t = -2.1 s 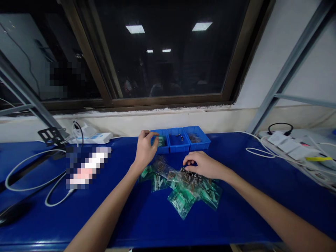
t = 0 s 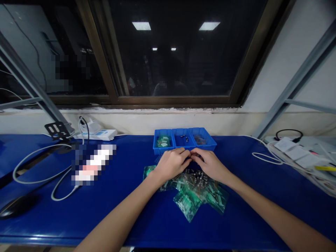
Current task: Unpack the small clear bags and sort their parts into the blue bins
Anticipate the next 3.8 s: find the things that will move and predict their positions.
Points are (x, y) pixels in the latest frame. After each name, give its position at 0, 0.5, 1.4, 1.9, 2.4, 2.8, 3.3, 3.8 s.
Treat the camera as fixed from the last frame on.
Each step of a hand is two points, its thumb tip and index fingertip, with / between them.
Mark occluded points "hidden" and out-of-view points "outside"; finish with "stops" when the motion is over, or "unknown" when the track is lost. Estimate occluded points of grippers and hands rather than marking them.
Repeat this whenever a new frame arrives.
left hand: (190, 159)/(188, 157) (190, 158)/(187, 157) (188, 156)/(187, 157) (188, 157)/(189, 156) (189, 155)/(191, 152) (189, 154)/(190, 155) (189, 152)/(187, 160) (191, 157)/(188, 160)

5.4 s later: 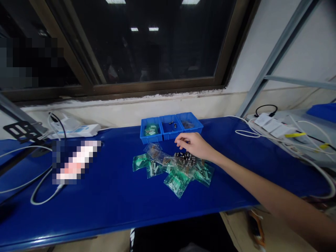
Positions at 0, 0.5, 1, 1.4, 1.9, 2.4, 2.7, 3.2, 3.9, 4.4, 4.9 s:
small clear bag of brown components: hidden hidden hidden hidden hidden (195, 150) (190, 143) (187, 135) (179, 137) stops
small clear bag of green parts: (177, 181) (177, 181) (177, 181) (177, 181) (179, 184) (183, 183) (181, 176) (177, 165) stops
small clear bag of green parts: (140, 162) (140, 162) (140, 162) (140, 162) (140, 162) (140, 161) (145, 165) (146, 167) hidden hidden hidden
right hand: (177, 141)/(176, 146) (177, 143)/(175, 148) (194, 152)/(191, 146) (202, 153)/(201, 146) (198, 161)/(194, 149) (197, 162)/(188, 150) (191, 151)/(187, 142) (187, 139)/(185, 130) (180, 140)/(178, 129) (180, 139)/(179, 134) (182, 138)/(178, 137)

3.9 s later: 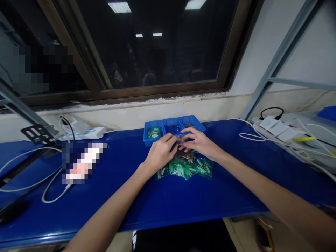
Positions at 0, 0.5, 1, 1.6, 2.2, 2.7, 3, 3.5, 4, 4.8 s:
small clear bag of brown components: (181, 141) (181, 140) (181, 140) (181, 138) (183, 138) (181, 138) (178, 138) (180, 138) (184, 130) (190, 128)
left hand: (177, 144)/(180, 142) (177, 142)/(179, 141) (176, 141)/(178, 140) (175, 141)/(180, 138) (181, 143)/(181, 141) (176, 142)/(177, 137) (175, 140)/(175, 133) (178, 145)/(179, 142) (175, 140)/(175, 131) (175, 141)/(178, 138)
right hand: (182, 144)/(181, 133) (183, 142)/(182, 137) (184, 141)/(180, 140) (184, 138)/(184, 140) (185, 135)/(185, 140) (185, 138)/(180, 136) (181, 140)/(180, 145) (181, 141)/(184, 147) (189, 131)/(186, 130) (189, 143)/(180, 144)

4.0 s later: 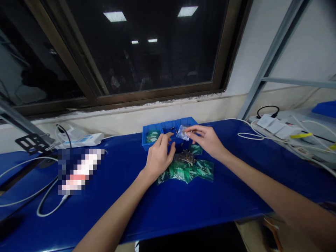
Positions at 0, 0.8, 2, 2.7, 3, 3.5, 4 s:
left hand: (174, 143)/(174, 134) (174, 144)/(177, 141) (175, 147)/(177, 145) (178, 151)/(180, 147) (179, 151)/(180, 148) (179, 147)/(178, 145) (176, 146)/(179, 143)
right hand: (187, 134)/(184, 132) (188, 145)/(179, 147) (187, 145)/(184, 148) (184, 144)/(177, 144) (183, 145)/(176, 143) (181, 146)/(175, 144) (179, 146)/(181, 151)

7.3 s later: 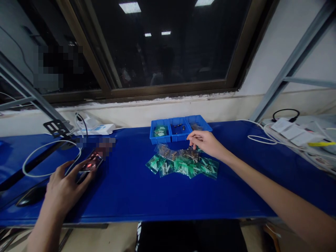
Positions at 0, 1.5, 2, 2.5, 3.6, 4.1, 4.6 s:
small black capacitor: hidden hidden (193, 144) (186, 141) (185, 141) hidden hidden
right hand: (189, 138)/(188, 142) (196, 148)/(189, 149) (194, 146)/(192, 147) (187, 142)/(185, 144) (187, 140)/(187, 140) (195, 131)/(191, 126) (194, 135)/(189, 133)

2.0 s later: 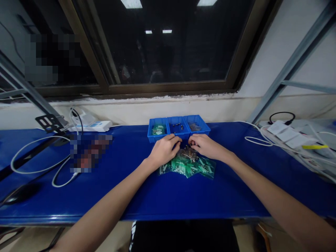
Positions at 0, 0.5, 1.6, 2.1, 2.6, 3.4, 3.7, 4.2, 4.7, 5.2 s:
small black capacitor: (191, 143) (184, 140) (183, 140) hidden hidden hidden hidden hidden hidden hidden
small clear bag of green parts: (199, 148) (199, 148) (199, 148) (199, 148) (199, 148) (199, 148) (199, 148) (200, 147) (197, 139) (187, 141)
left hand: (179, 143)/(182, 142) (183, 145)/(183, 144) (182, 141)/(183, 143) (171, 134)/(173, 131) (170, 134)/(174, 134) (170, 135)/(174, 134) (174, 136)/(177, 134) (177, 140)/(181, 140) (180, 142)/(183, 138) (180, 144)/(185, 138)
right hand: (192, 145)/(189, 146) (185, 141)/(183, 143) (185, 139)/(185, 139) (193, 130)/(190, 125) (192, 134)/(187, 132) (192, 134)/(188, 133) (196, 144)/(193, 144) (201, 151)/(196, 147) (201, 136)/(197, 137) (189, 134)/(189, 134)

